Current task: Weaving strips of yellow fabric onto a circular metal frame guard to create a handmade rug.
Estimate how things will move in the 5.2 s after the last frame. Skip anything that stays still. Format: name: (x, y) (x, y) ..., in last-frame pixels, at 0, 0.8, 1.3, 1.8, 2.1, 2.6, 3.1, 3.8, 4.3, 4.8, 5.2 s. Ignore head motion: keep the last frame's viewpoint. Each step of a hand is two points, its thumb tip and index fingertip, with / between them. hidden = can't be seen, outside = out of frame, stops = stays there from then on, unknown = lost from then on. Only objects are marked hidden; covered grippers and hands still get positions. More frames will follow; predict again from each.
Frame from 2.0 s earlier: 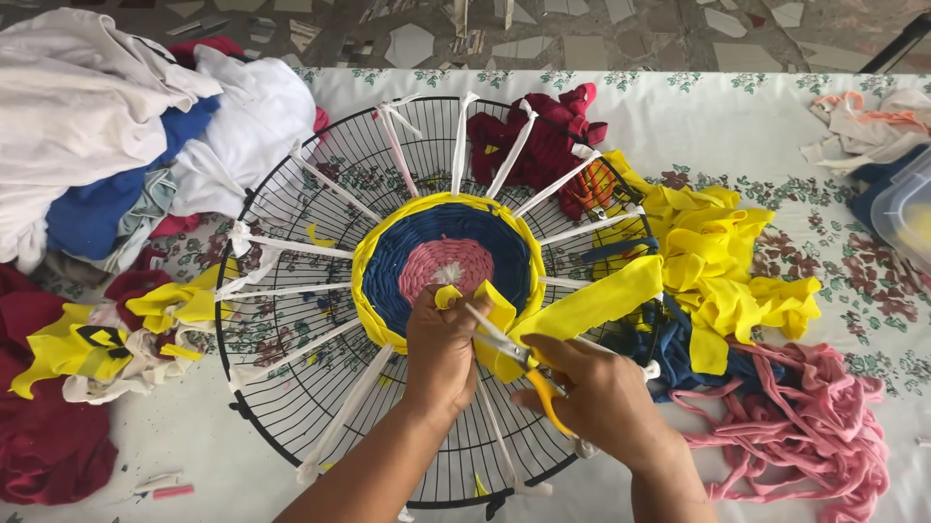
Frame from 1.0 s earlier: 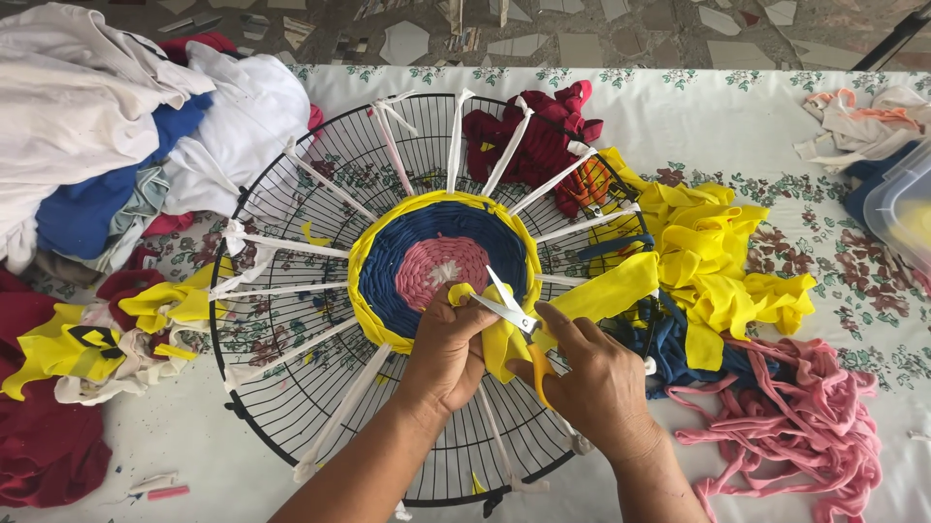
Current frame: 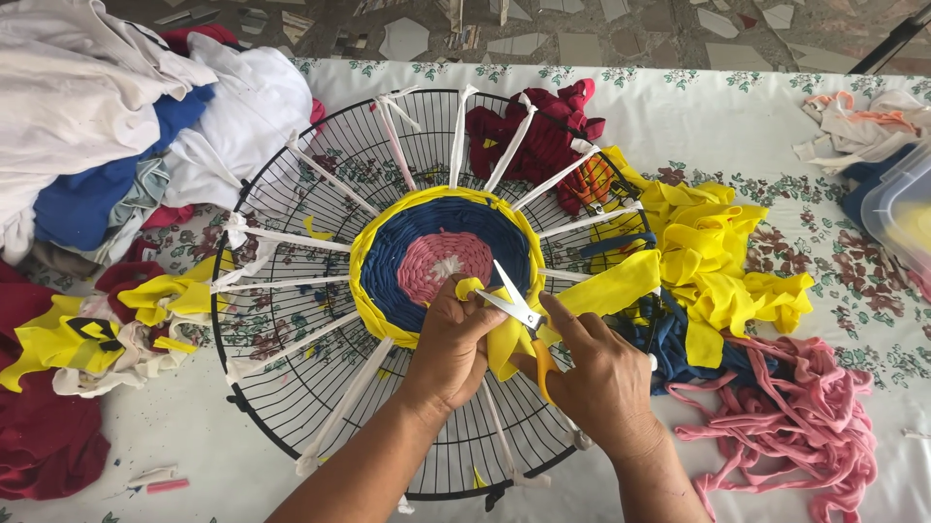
yellow-handled scissors: (534, 324) (533, 323) (680, 275) (665, 296) stops
long yellow fabric strip: (589, 296) (588, 298) (572, 311) (598, 298) (602, 300) (540, 330) (612, 302) (611, 302) (606, 302) stops
left hand: (498, 315)/(487, 283) (492, 304)/(485, 292) (501, 300)/(487, 288) (509, 309)/(482, 297) (511, 311)/(482, 296) (489, 308)/(492, 307) (482, 297)/(490, 295) (499, 314)/(505, 306) (485, 313)/(493, 307) (468, 290)/(481, 293) (483, 295)/(480, 298)
right hand: (519, 361)/(553, 296) (532, 347)/(550, 302) (677, 313)/(706, 282) (515, 331)/(519, 301) (526, 314)/(514, 302) (541, 286)/(537, 283) (500, 311)/(504, 306) (512, 303)/(519, 285) (508, 316)/(507, 307) (503, 324)/(501, 314) (507, 322)/(502, 307)

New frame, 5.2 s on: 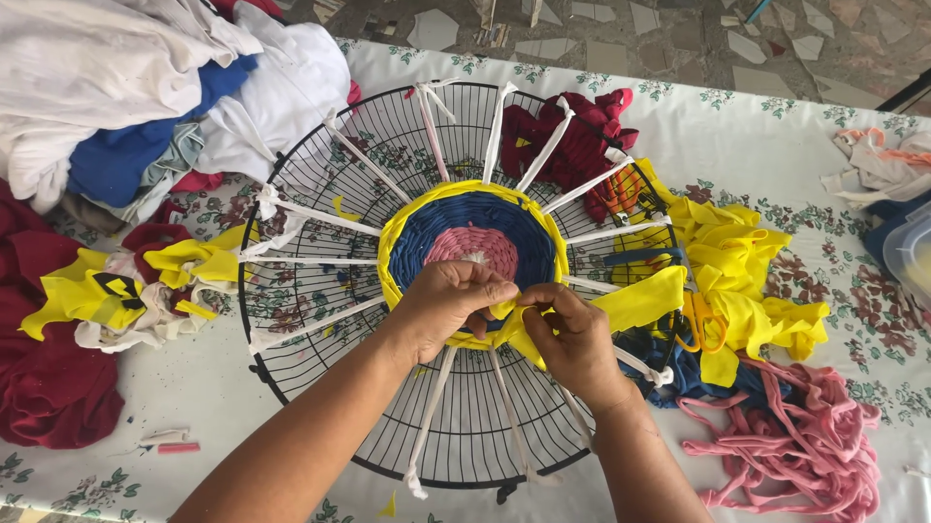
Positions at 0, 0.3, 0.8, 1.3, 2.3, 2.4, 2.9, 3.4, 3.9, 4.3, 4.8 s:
long yellow fabric strip: (623, 307) (622, 309) (624, 305) (626, 305) (552, 335) (548, 329) (537, 309) (506, 298) (519, 307) (508, 302) (531, 317)
left hand: (507, 288)/(502, 291) (501, 300)/(497, 281) (517, 306)/(513, 297) (520, 306)/(525, 309) (551, 313)/(546, 299) (537, 308)/(533, 299) (532, 292)/(524, 288) (462, 277)/(453, 278) (499, 294)/(491, 292) (461, 282)/(451, 281) (527, 314)/(520, 288)
right hand: (527, 317)/(524, 301) (525, 316)/(523, 304) (526, 311)/(521, 304) (525, 310)/(525, 304) (538, 281)/(527, 266) (538, 274)/(534, 261) (565, 249)/(586, 278) (632, 223)/(655, 252) (546, 284)/(573, 319) (656, 283)/(648, 296) (590, 291)/(588, 302)

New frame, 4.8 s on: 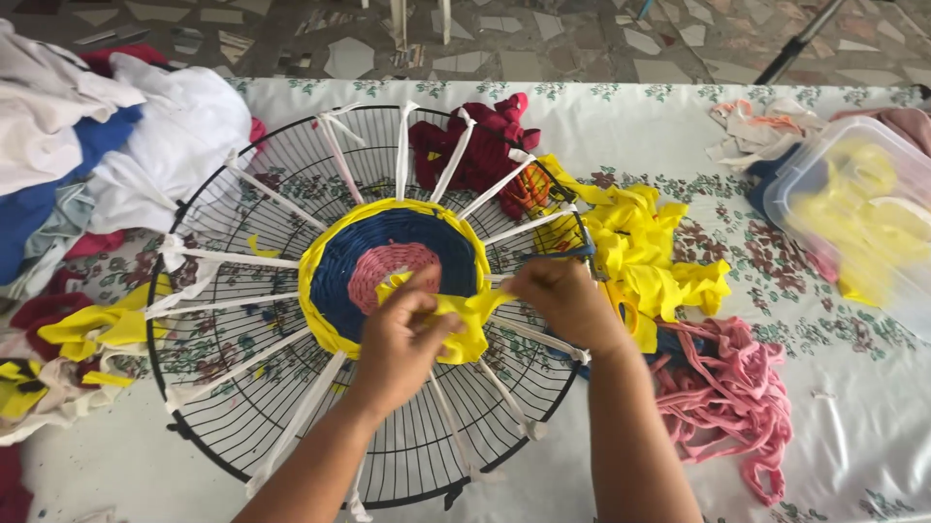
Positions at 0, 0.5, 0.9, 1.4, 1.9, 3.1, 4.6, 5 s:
long yellow fabric strip: (463, 320) (458, 322) (462, 320) (458, 326) (438, 321) (454, 334) (449, 328) (424, 296)
left hand: (455, 318)/(446, 293) (459, 329)/(453, 325) (462, 335)/(458, 331) (444, 314)/(448, 314) (438, 316)/(445, 312) (439, 321)/(450, 315) (432, 308)/(423, 270) (285, 190)/(301, 197)
right hand: (515, 285)/(516, 296) (487, 305)/(476, 287) (506, 277)/(493, 268) (469, 316)/(471, 302) (448, 326)/(447, 317) (465, 326)/(469, 314) (470, 295)/(462, 291) (459, 296)/(454, 287)

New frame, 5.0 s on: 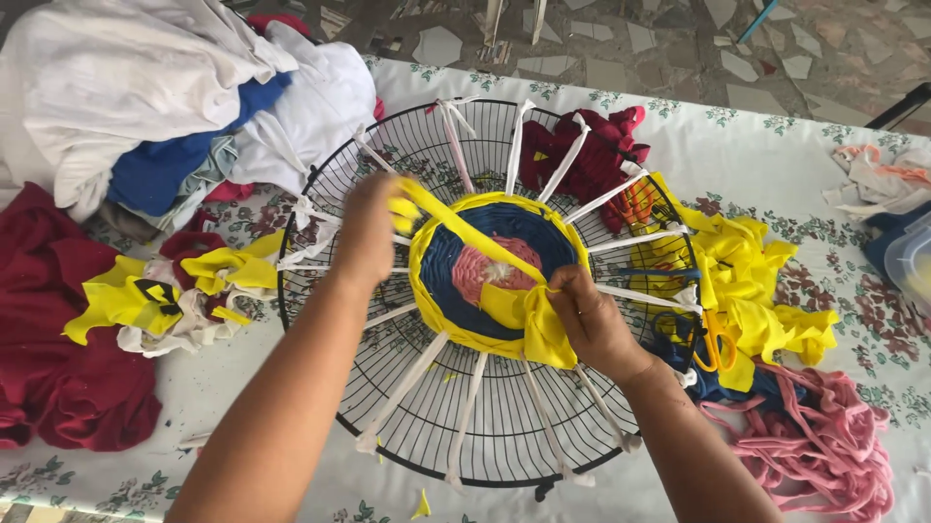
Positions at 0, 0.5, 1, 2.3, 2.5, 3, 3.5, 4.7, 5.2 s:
long yellow fabric strip: (521, 291) (494, 282) (521, 299) (455, 226) (476, 271) (467, 249) (421, 262) (439, 253) (453, 268)
left hand: (404, 172)/(415, 180) (417, 213)/(427, 211) (506, 267)/(511, 267) (391, 181)/(399, 185) (466, 267)/(477, 231) (457, 221)/(467, 216) (524, 294)/(532, 261) (483, 277)/(479, 286) (439, 253)/(436, 260)
right hand: (556, 296)/(552, 286) (552, 299)/(545, 288) (544, 288)/(539, 279) (561, 285)/(551, 279) (546, 288)/(537, 280) (544, 299)/(534, 291) (531, 299)/(519, 292) (518, 319)/(507, 293) (512, 330)/(509, 321)

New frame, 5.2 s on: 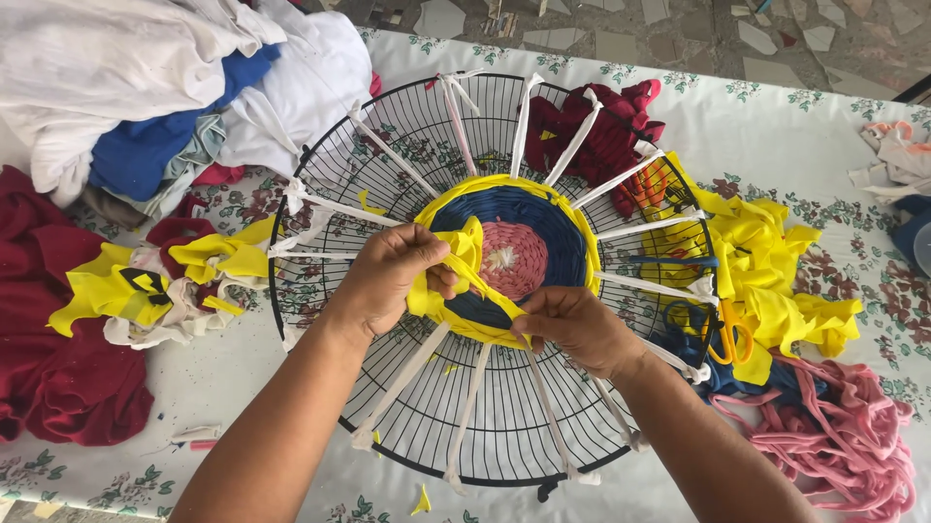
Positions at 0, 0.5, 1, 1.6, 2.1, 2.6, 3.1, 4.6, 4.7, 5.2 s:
long yellow fabric strip: (458, 261) (455, 242) (427, 270) (574, 262) (542, 275) (645, 237) (605, 326) (551, 221) (567, 204) (616, 201)
left hand: (443, 245)/(440, 253) (482, 277)/(483, 275) (508, 352)/(527, 333) (520, 331)/(524, 319) (525, 328)/(531, 307) (536, 319)/(548, 322) (564, 337)/(573, 339) (589, 236)/(575, 234) (578, 206)/(577, 223) (633, 215)/(623, 225)
right hand: (520, 327)/(517, 317) (528, 254)/(512, 249) (463, 259)/(425, 222) (627, 275)/(624, 232) (566, 279)/(561, 267) (691, 213)/(680, 190) (618, 326)/(603, 314) (539, 227)/(526, 183) (604, 226)/(594, 199) (561, 330)/(553, 329)

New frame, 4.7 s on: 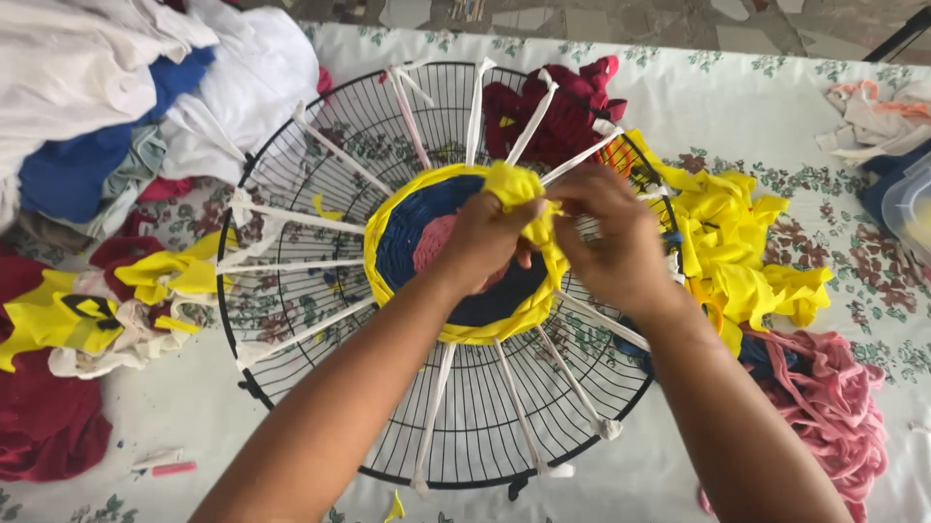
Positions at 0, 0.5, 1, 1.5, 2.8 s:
long yellow fabric strip: (524, 198) (572, 191) (558, 183) (580, 184) (503, 221)
left hand: (537, 198)/(538, 216) (589, 204)/(582, 214) (577, 178)/(578, 173) (597, 193)/(601, 184) (475, 229)/(471, 208)
right hand: (559, 217)/(545, 191) (529, 324)/(520, 323) (546, 322)/(544, 319) (528, 327)/(535, 327) (575, 232)/(562, 220)

